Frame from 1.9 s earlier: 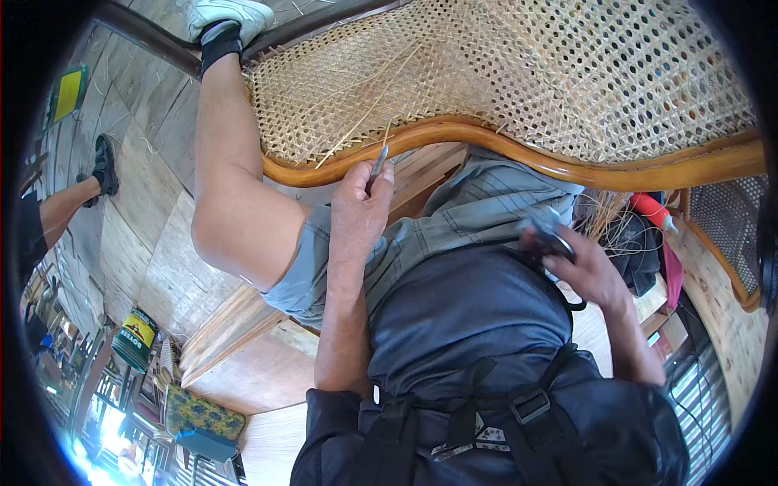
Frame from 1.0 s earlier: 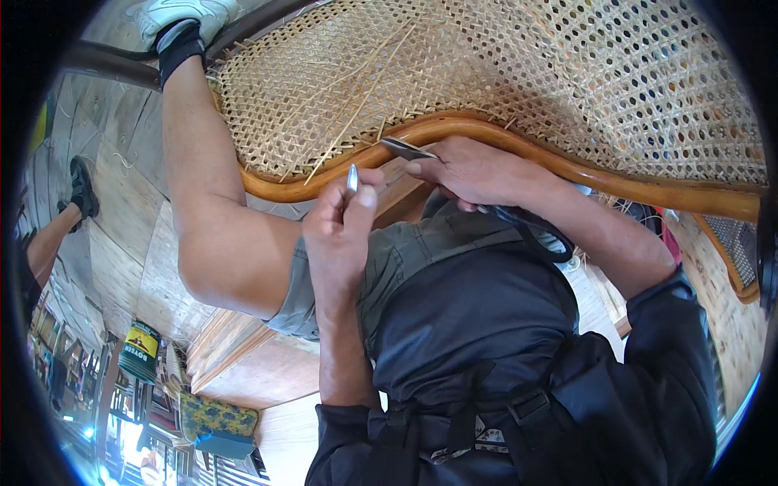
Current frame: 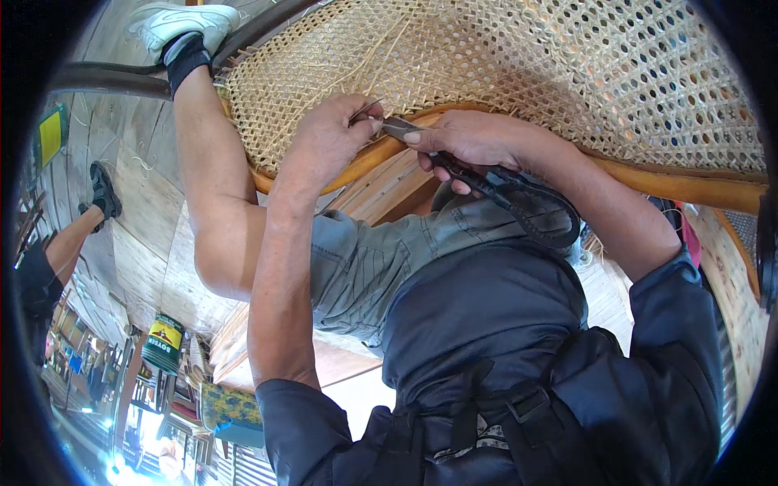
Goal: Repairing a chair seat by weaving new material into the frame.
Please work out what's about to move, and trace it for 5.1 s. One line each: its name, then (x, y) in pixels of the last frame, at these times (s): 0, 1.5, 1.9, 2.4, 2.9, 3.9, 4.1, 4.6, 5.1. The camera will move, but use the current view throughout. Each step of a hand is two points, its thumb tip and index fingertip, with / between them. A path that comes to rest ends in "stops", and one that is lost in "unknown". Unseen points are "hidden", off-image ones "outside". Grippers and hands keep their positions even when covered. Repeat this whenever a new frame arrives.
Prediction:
metal tweezers: hidden hidden (389, 161) (395, 172) (401, 170) (416, 165) (414, 130) hidden hidden
black-handled scissors: (480, 180) (508, 189) (508, 189) (509, 187) (614, 232) hidden hidden hidden hidden
left hand: (370, 123)/(371, 111) (375, 127)/(374, 119) (369, 156)/(376, 136) (368, 170)/(377, 133) (371, 115)/(363, 110) (439, 155)/(474, 164) (416, 120)/(460, 121) (407, 109)/(446, 106) (408, 111)/(446, 109)
right hand: (406, 140)/(432, 172) (459, 132)/(469, 167) (459, 134)/(467, 167) (463, 141)/(471, 171) (600, 226)/(599, 216) (456, 184)/(449, 175) (460, 148)/(440, 131) (437, 131)/(433, 125) (439, 129)/(426, 121)

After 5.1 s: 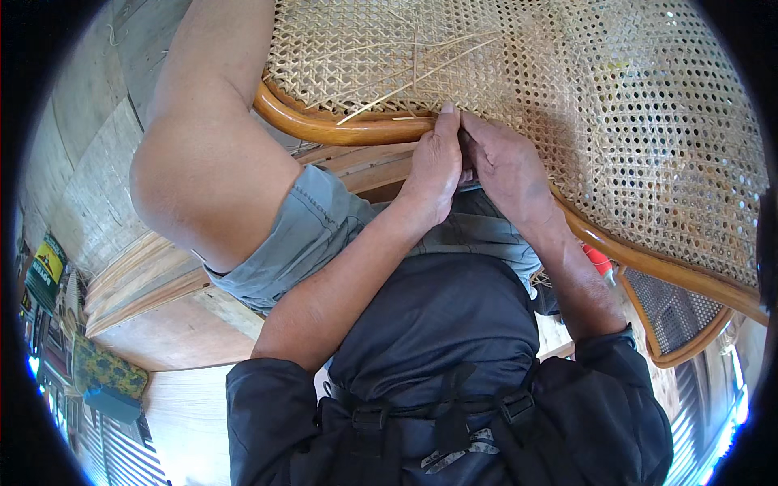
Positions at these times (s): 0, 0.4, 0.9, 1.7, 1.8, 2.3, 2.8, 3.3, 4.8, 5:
metal tweezers: hidden hidden (396, 102) (367, 121) (377, 117) (384, 123) (383, 122) stops
left hand: (451, 108)/(479, 124) (440, 116)/(481, 129) (418, 113)/(410, 113) (398, 120)/(402, 118) (400, 122)/(406, 120) (411, 128)/(411, 127) (412, 126)/(413, 124) stops
right hand: (474, 139)/(463, 126) (462, 155)/(462, 139) (480, 136)/(475, 128) (449, 98)/(442, 90) (450, 101)/(443, 92) (444, 99)/(437, 93) (441, 103)/(434, 95) (448, 102)/(438, 95) (436, 86)/(431, 82) (438, 97)/(437, 92)

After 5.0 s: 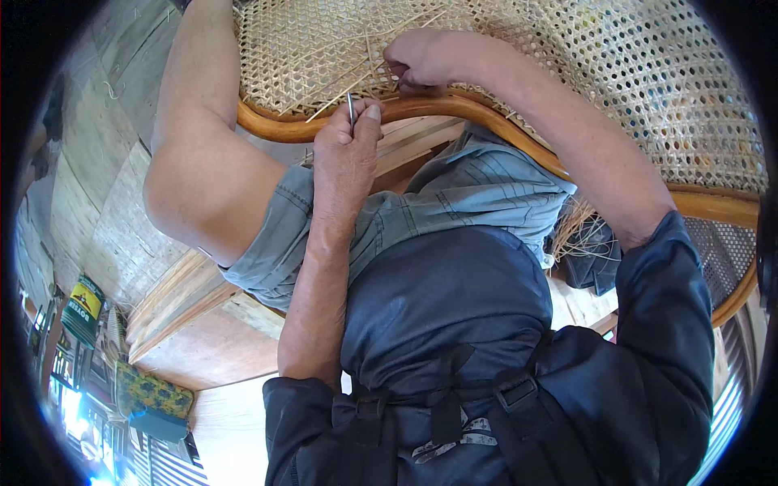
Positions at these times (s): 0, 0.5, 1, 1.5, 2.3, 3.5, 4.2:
metal tweezers: (350, 112) (387, 95) (373, 57) (387, 61) hidden (349, 46) (392, 90)
thin wooden-handled awl: hidden hidden hidden hidden hidden (573, 101) (531, 68)
left hand: (375, 109)/(379, 108) (389, 96)/(380, 92) (380, 70)/(358, 72) (382, 67)/(365, 62) (363, 76)/(347, 72) (367, 52)/(359, 56) (385, 94)/(386, 82)
right hand: (409, 81)/(408, 77) (523, 206)/(527, 214) (577, 214)/(572, 215) (552, 221)/(546, 223) (507, 256)/(506, 253) (616, 68)/(572, 42) (546, 28)/(513, 35)

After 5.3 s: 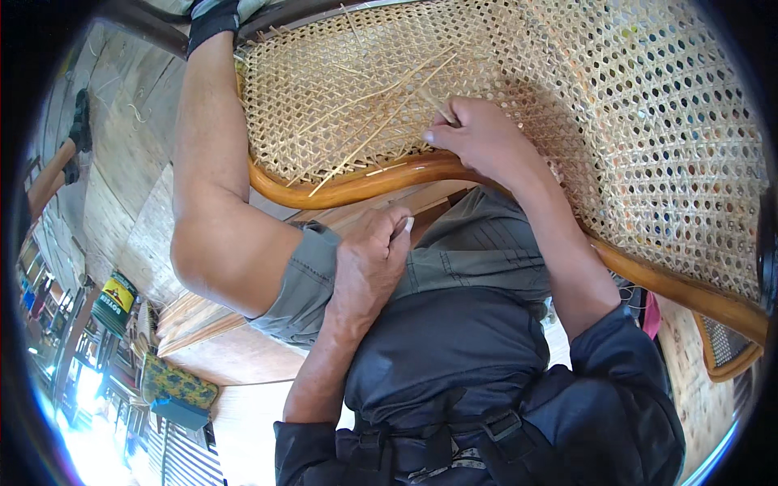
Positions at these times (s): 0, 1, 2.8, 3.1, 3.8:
metal tweezers: (402, 227) (426, 209) (362, 155) hidden hidden
thin wooden-handled awl: (442, 111) (531, 184) (381, 121) (369, 113) (373, 101)
left hand: (405, 222)/(405, 211) (405, 215)/(391, 158) (358, 164)/(345, 158) (381, 153)/(364, 148) (381, 144)/(366, 142)
right hand: (427, 131)/(447, 132) (539, 161)/(523, 165) (416, 144)/(412, 136) (415, 131)/(414, 120) (420, 133)/(417, 127)

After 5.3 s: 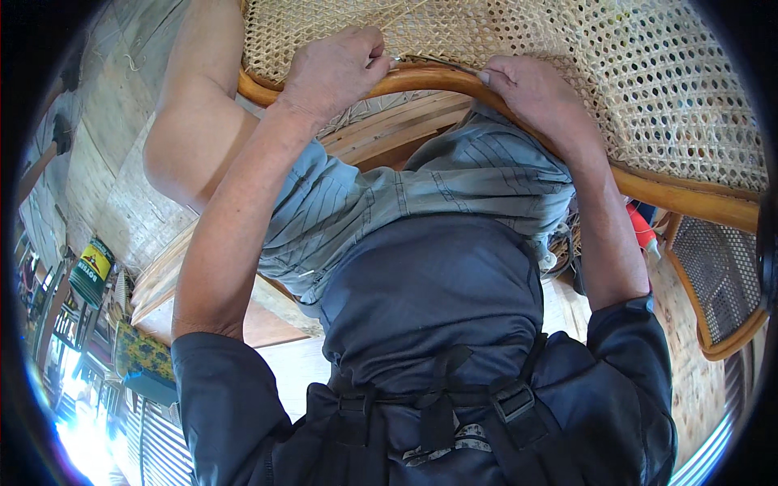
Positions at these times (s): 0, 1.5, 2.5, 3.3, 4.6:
metal tweezers: (393, 60) (311, 122) (316, 111) hidden hidden
thin wooden-handled awl: (440, 63) (369, 113) (363, 133) (423, 115) (422, 113)
left hand: (385, 58)/(371, 54) (319, 87)/(354, 103) (339, 91)/(363, 116) (375, 71)/(383, 73) (378, 53)/(397, 50)
right hand: (489, 73)/(494, 80) (420, 71)/(413, 65) (430, 49)/(422, 47) (429, 44)/(423, 42) (425, 49)/(417, 42)

